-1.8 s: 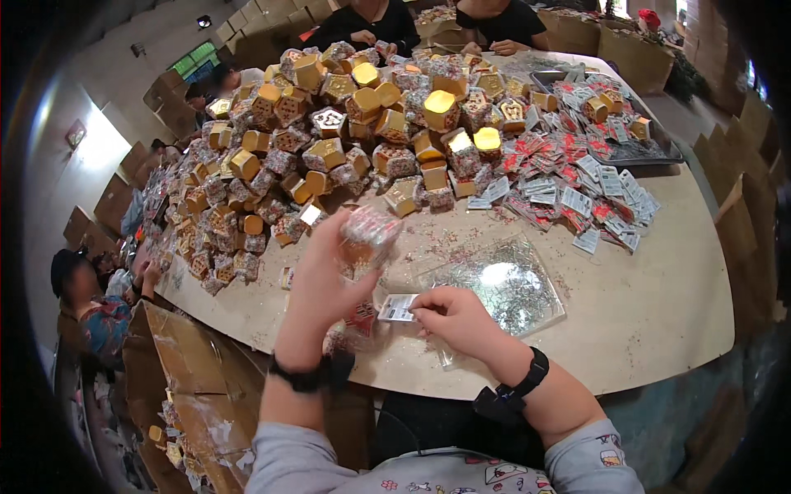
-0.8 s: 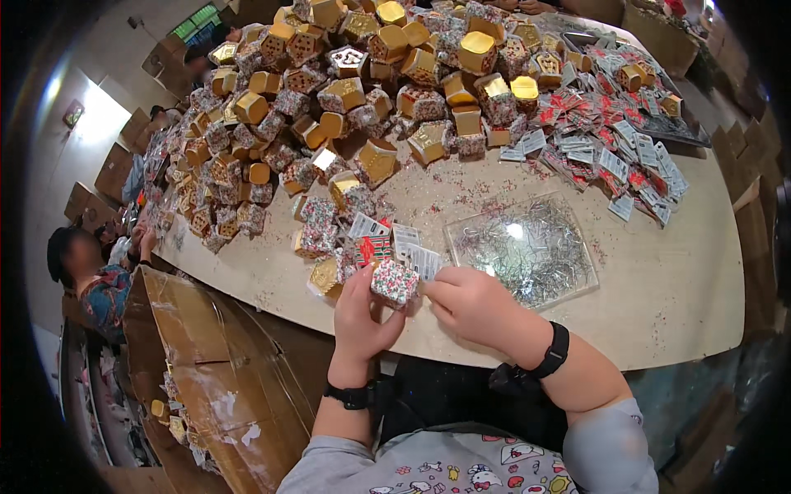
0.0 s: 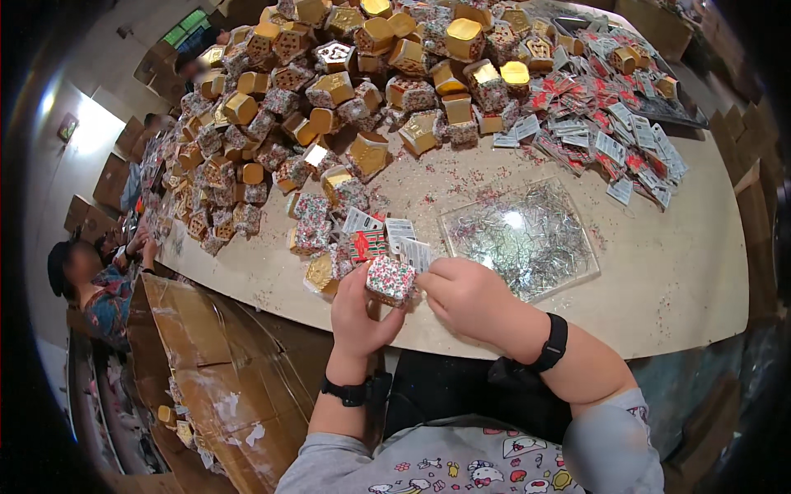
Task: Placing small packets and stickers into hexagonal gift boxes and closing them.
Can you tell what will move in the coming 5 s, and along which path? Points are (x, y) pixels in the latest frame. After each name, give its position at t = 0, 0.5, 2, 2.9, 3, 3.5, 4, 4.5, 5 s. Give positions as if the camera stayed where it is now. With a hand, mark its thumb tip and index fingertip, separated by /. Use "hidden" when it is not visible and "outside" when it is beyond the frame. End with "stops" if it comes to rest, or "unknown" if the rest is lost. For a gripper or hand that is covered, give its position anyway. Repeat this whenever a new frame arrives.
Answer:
gold house ornament with sprinkle roof: (389, 280) (382, 282) (375, 268) (352, 274) (351, 274) (366, 287) (380, 299) hidden hidden
red and white paper hang tag: (417, 256) (415, 257) (420, 251) (414, 257) (414, 258) (410, 266) (415, 263) (413, 268) (409, 272)
left hand: (400, 301)/(369, 262) (391, 301)/(358, 273) (413, 311)/(385, 259) (407, 290)/(407, 284) (406, 290)/(407, 284) (410, 298)/(409, 288) (404, 326)/(383, 291) (416, 302)/(407, 288) (409, 313)/(404, 307)
right hand: (432, 297)/(423, 285) (426, 302)/(421, 288) (430, 274)/(424, 269) (424, 290)/(415, 286) (424, 291)/(416, 286) (424, 290)/(416, 290) (426, 287)/(418, 283) (427, 294)/(420, 290) (429, 311)/(420, 303)

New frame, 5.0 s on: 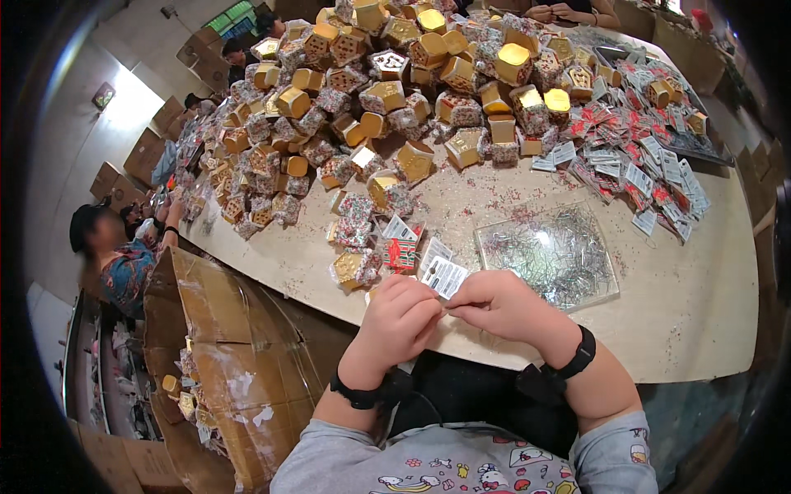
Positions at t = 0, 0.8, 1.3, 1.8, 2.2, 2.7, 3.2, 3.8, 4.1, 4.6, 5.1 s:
red and white paper hang tag: (444, 277) (457, 272) (462, 269) (460, 269) (459, 267) (461, 269) (460, 272) (463, 270) (463, 268) (457, 275) (458, 276)
left hand: (438, 315)/(435, 308) (413, 316)/(408, 283) (416, 320)/(409, 283) (424, 319)/(413, 293) (424, 318)/(413, 295) (424, 318)/(414, 295) (423, 318)/(414, 303) (428, 318)/(418, 303) (425, 318)/(411, 299) (430, 323)/(418, 303) (425, 321)/(409, 299)
right hand: (457, 315)/(450, 307) (453, 320)/(455, 311) (457, 311)/(462, 308) (455, 320)/(461, 315) (455, 320)/(461, 315) (456, 318)/(461, 315) (454, 317)/(454, 312) (455, 318)/(459, 317) (452, 321)/(450, 315) (444, 328)/(437, 317) (448, 324)/(442, 316)

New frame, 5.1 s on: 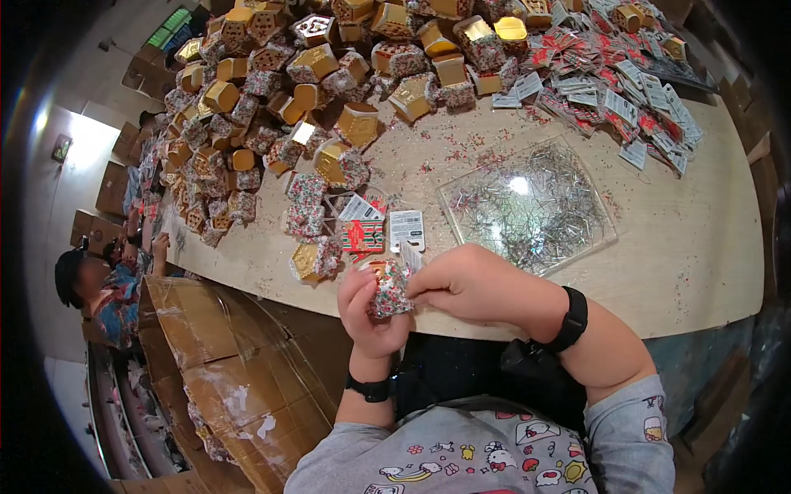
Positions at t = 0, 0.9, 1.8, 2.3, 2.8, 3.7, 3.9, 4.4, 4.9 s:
gold house ornament with sprinkle roof: (388, 285) (391, 281) (367, 272) (358, 264) stops
red and white paper hang tag: (407, 230) (407, 230) (407, 230) (407, 230) (427, 209) hidden hidden hidden hidden
left hand: (400, 299)/(375, 282) (398, 295)/(378, 276) (372, 295)/(356, 261) (400, 212)/(403, 181) (405, 192)/(406, 183) (456, 220)/(456, 199) (459, 222)/(462, 201) (455, 215)/(448, 196) (455, 222)/(439, 204)
right hand: (422, 304)/(415, 294) (422, 289)/(420, 281) (487, 212)/(496, 204) (501, 206)/(499, 203) (498, 191)/(496, 189) (482, 204)/(483, 204) (483, 203)/(487, 203) (481, 198)/(484, 194) (472, 206)/(472, 208)

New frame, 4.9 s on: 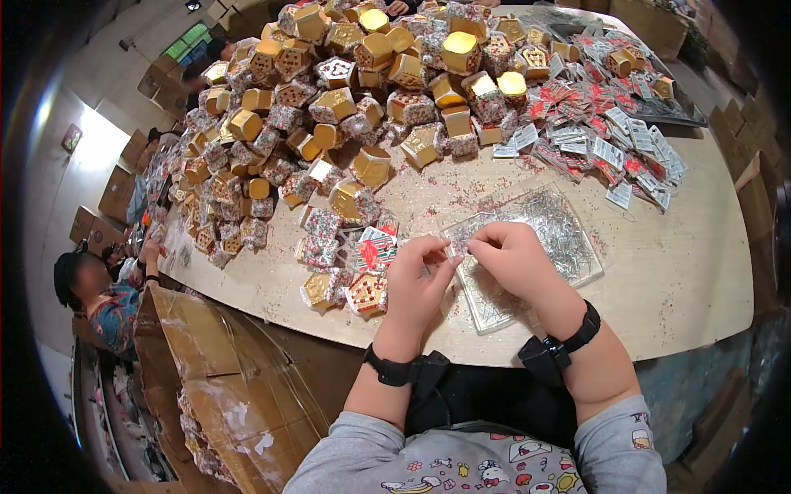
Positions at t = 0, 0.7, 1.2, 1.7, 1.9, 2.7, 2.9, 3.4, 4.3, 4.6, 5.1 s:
red and white paper hang tag: hidden hidden hidden (449, 279) (445, 275) (428, 261) (437, 257) (444, 254) (453, 248) (458, 249) (454, 260)
small metal pin: (466, 247) (463, 257) (456, 252) (443, 259) (442, 265) (438, 288) (434, 285) (436, 278) (440, 265) (438, 268) (434, 272)
left hand: (457, 259)/(443, 244) (460, 268)/(457, 252) (448, 269)/(447, 263) (452, 281)/(444, 270) (450, 272)/(443, 255) (438, 297)/(431, 291) (425, 293)/(422, 285) (373, 175)/(366, 137) (433, 267)/(433, 259) (429, 270)/(435, 261) (430, 300)/(438, 294)
right hand: (472, 246)/(472, 248) (467, 259)/(472, 274) (461, 252)/(464, 260) (451, 262)/(442, 256) (451, 274)/(440, 267) (445, 295)/(437, 290) (445, 291)/(437, 286) (447, 281)/(441, 279) (447, 266)/(434, 266) (449, 263)/(435, 264) (447, 282)/(438, 284)

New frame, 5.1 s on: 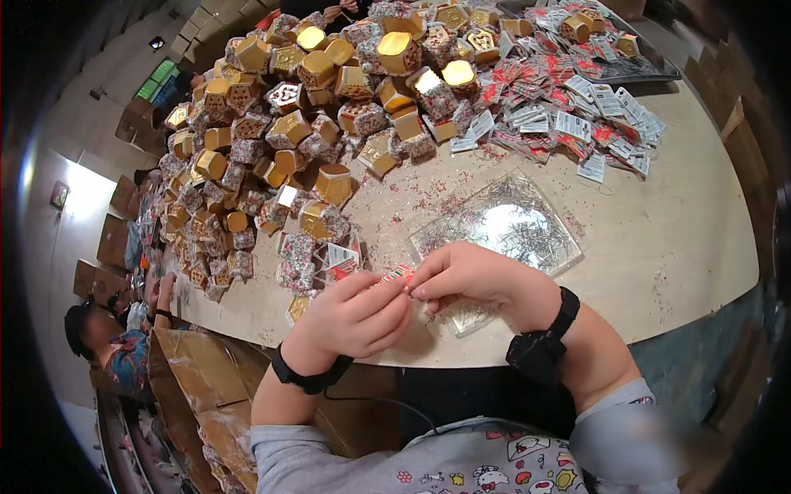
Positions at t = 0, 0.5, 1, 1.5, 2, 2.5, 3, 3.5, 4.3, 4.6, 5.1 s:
gold house ornament with sprinkle roof: (332, 184) (332, 184) (332, 184) (343, 181) (335, 236) (352, 252) stops
red and white paper hang tag: (398, 275) (396, 271) (399, 283) (397, 268) (400, 266) (401, 274) (401, 274) (404, 271) (404, 262) stops
small metal pin: (401, 282) (398, 287) (403, 278) (407, 269) (411, 259) (405, 258) (398, 263) (400, 259) hidden hidden hidden
left hand: (397, 311)/(404, 305) (389, 292)/(391, 285) (394, 288)/(391, 275) (342, 186)/(334, 162) (315, 240)/(307, 213) (325, 253)/(337, 228) (317, 258)/(333, 230) (327, 257)/(330, 231) (339, 258)/(330, 230) (336, 259)/(326, 234) (335, 262)/(324, 236)
right hand: (414, 290)/(408, 293) (410, 287)/(398, 282) (410, 282)/(403, 277) (418, 267)/(415, 263) (420, 263)/(417, 256) (418, 267)/(415, 259) (414, 273)/(408, 266) (417, 268)/(413, 263) (417, 266)/(420, 260) (416, 269)/(421, 263) (416, 261)/(416, 255)

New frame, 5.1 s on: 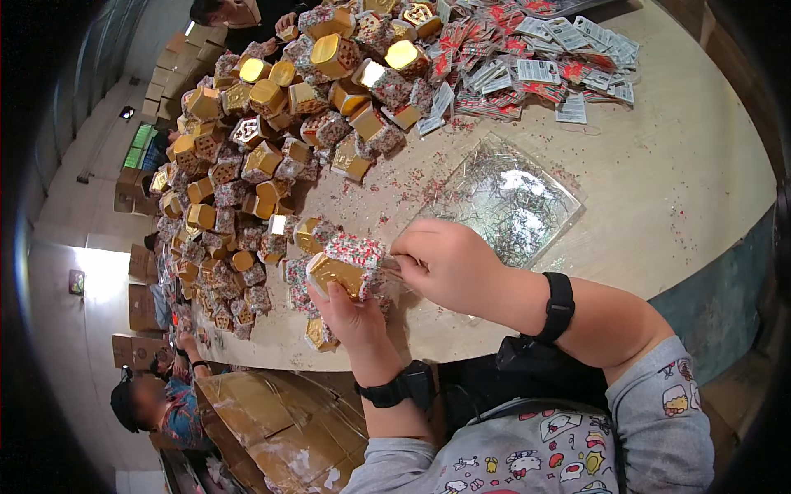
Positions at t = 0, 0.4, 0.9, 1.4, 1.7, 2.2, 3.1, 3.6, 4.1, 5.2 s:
gold house ornament with sprinkle roof: (345, 269) (345, 268) (345, 269) (346, 269) (346, 270) (348, 270) (344, 285) (335, 297) (338, 303) (300, 295)
red and white paper hang tag: (391, 264) (390, 264) hidden hidden hidden hidden hidden hidden hidden (378, 279)
left hand: (328, 282)/(315, 258) (329, 283)/(315, 255) (327, 285)/(318, 254) (318, 284)/(335, 249) (313, 285)/(331, 250) (320, 280)/(326, 253) (311, 292)/(335, 265) (304, 305)/(310, 279) (301, 309)/(324, 279) (355, 289)/(351, 252)
right hand: (403, 262)/(401, 255) (405, 267)/(408, 262) (406, 271)/(403, 262) (404, 270)/(397, 259) (400, 263)/(393, 254) (402, 259)/(395, 247) (402, 290)/(392, 272) (387, 278)/(378, 268) (388, 285)/(378, 273) (399, 269)/(405, 264)

